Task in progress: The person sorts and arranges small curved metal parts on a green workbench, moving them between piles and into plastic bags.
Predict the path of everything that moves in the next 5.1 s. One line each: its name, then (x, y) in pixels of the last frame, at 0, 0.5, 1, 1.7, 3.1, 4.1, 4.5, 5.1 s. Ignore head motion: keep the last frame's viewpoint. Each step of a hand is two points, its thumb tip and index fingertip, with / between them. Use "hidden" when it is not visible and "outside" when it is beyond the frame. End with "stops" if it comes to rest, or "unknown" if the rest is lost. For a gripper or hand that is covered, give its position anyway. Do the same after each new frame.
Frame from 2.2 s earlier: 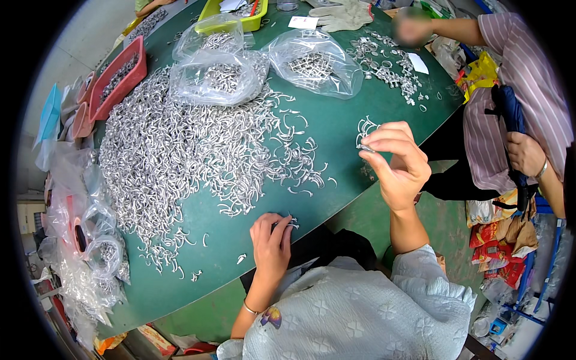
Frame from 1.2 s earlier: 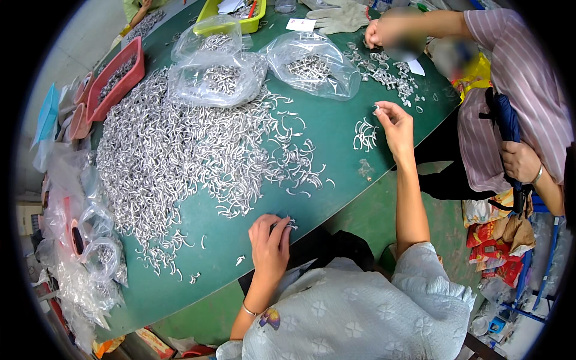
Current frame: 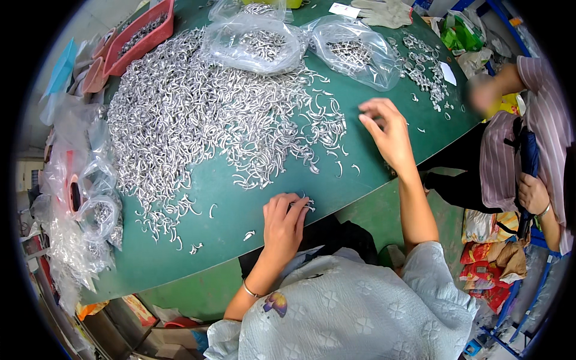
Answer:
bunch of short curved metal parts: hidden hidden hidden (323, 206) (336, 217) (335, 217) (326, 212) (329, 211)
left hand: (304, 211)/(307, 199) (300, 208)/(302, 196) (303, 209)/(304, 196) (314, 195)/(333, 189) (333, 209)/(346, 198) (332, 208)/(345, 197) (320, 197)/(337, 190) (320, 198)/(335, 192)
right hand: (362, 116)/(361, 109) (356, 148)/(361, 145) (359, 170)/(363, 164) (330, 202)/(326, 197) (338, 159)/(342, 156) (335, 160)/(339, 152) (326, 189)/(330, 182) (313, 164)/(315, 154)

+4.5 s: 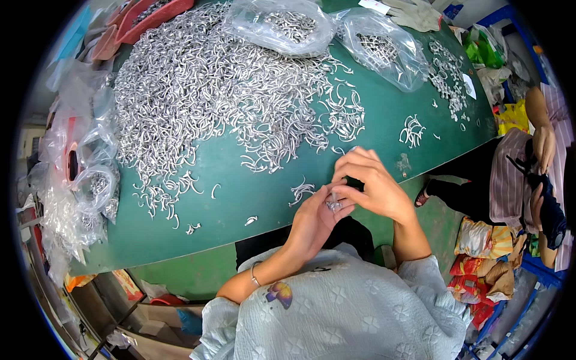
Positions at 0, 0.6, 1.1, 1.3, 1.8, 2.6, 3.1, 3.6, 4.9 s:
bunch of short curved metal parts: (334, 205) (337, 205) (338, 203) (339, 205) (336, 188) (343, 200) (344, 213) (337, 186) (227, 238)
left hand: (330, 189)/(347, 184) (330, 190)/(346, 186) (348, 204)/(355, 186) (347, 205)/(356, 188) (333, 176)/(347, 169) (351, 193)/(363, 186) (347, 199)/(359, 189) (334, 173)/(347, 162) (225, 229)/(229, 214)
right hand: (338, 182)/(342, 175) (326, 154)/(331, 144) (356, 141)/(357, 131) (349, 149)/(352, 143) (349, 147)/(347, 140) (344, 144)/(344, 128) (348, 123)/(348, 112) (351, 163)/(353, 159) (326, 176)/(324, 169)

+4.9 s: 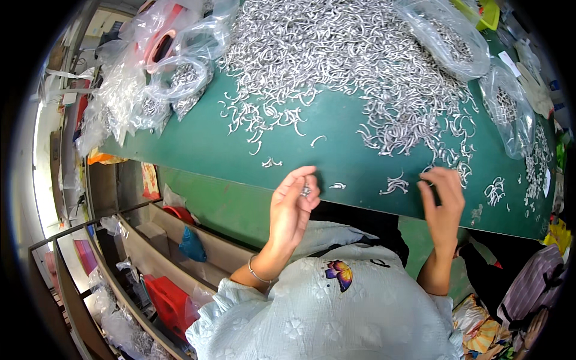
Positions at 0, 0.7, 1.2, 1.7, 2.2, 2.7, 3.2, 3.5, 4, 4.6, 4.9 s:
bunch of short curved metal parts: (305, 191) (277, 169) (259, 156) stops
cluster of thin curved metal parts: (395, 184) (395, 184) (395, 184) (395, 184) (395, 184) (395, 184) (395, 184) (395, 184) (395, 184) (427, 184) (441, 192)
left hand: (306, 181)/(317, 169) (281, 156)/(282, 148) (331, 185)/(339, 175) (326, 174)/(328, 165) (364, 166)/(370, 160) (380, 180)/(386, 173) (429, 195)/(438, 200) (437, 203)/(445, 207) (397, 203)/(405, 200) (401, 184)/(409, 171) (424, 175)/(449, 165)
right hand: (420, 185)/(423, 178) (342, 187)/(344, 178) (419, 185)/(434, 167) (387, 157)/(390, 151) (424, 168)/(434, 162) (394, 168)/(402, 146) (442, 194)/(448, 190) (462, 174)/(467, 171) (418, 185)/(427, 173) (425, 190)/(431, 184) (436, 195)/(443, 189)

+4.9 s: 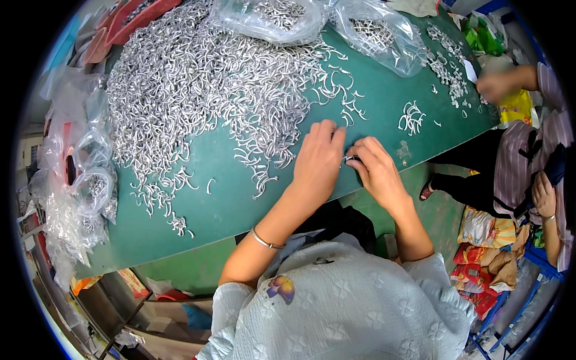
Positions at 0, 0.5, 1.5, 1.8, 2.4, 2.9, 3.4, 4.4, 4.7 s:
small bunch of curved metal parts: hidden (333, 174) (322, 219) (322, 218) (331, 216) (330, 212) (328, 200) (262, 250) (242, 257)
left hand: (325, 152)/(344, 128) (328, 176)/(333, 162) (323, 200)/(337, 202) (327, 199)/(336, 201) (336, 205)/(345, 201) (333, 197)/(349, 196) (314, 175)/(351, 173) (257, 232)/(277, 240) (234, 239)/(251, 248)
right hand: (350, 162)/(353, 153) (341, 165)/(340, 157) (331, 207)/(325, 194) (334, 157)/(336, 147) (344, 133)/(350, 130) (367, 120)/(374, 117) (353, 156)/(358, 153) (224, 209)/(224, 202) (208, 221)/(203, 211)

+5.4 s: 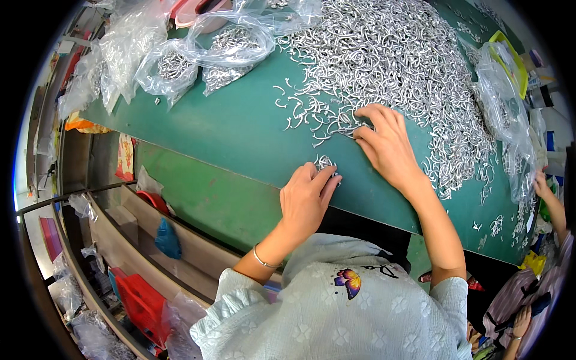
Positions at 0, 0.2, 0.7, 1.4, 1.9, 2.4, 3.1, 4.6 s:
bunch of short curved metal parts: (324, 165) (327, 164) (321, 158) (316, 159) (293, 153) (275, 142) (268, 143) (268, 143)
left hand: (338, 180)/(332, 166) (340, 176)/(335, 160) (333, 173)/(330, 161) (324, 161)/(319, 146) (300, 153)/(295, 144) (283, 139)/(275, 129) (345, 167)/(348, 149) (357, 172)/(371, 164)
right hand: (356, 144)/(353, 136) (339, 144)/(329, 132) (360, 123)/(354, 103) (355, 127)/(355, 114) (331, 119)/(328, 103) (380, 133)/(375, 127) (404, 160)/(418, 130) (385, 189)/(388, 181)

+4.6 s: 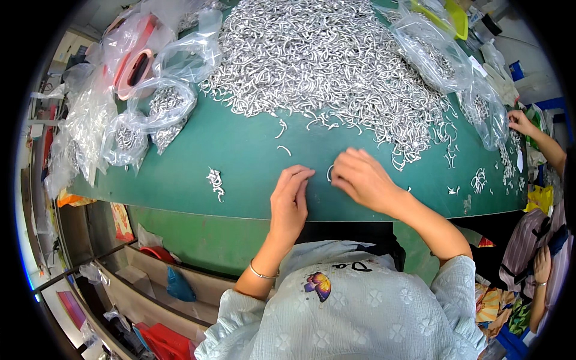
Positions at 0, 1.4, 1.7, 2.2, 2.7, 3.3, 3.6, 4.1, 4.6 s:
few long curved metal parts: (330, 173) (326, 187) (288, 156) (294, 143) (352, 175) (477, 186) stops
few curved silver metal parts: hidden hidden (332, 189) (338, 190) (315, 184) (316, 182) (332, 181) (331, 193) hidden
left hand: (302, 182)/(310, 170) (326, 200)/(326, 179) (328, 197)/(331, 180) (333, 199)/(332, 190) (310, 192)/(310, 185) (310, 191)/(313, 181) (325, 188)/(329, 180) (323, 199)/(328, 192) (322, 204)/(329, 192)
right hand: (337, 188)/(336, 179) (332, 182)/(325, 172) (298, 151)/(299, 145) (308, 149)/(303, 143) (359, 186)/(357, 179) (473, 185)/(478, 184) (384, 164)/(403, 133) (353, 175)/(379, 138) (298, 162)/(315, 122)

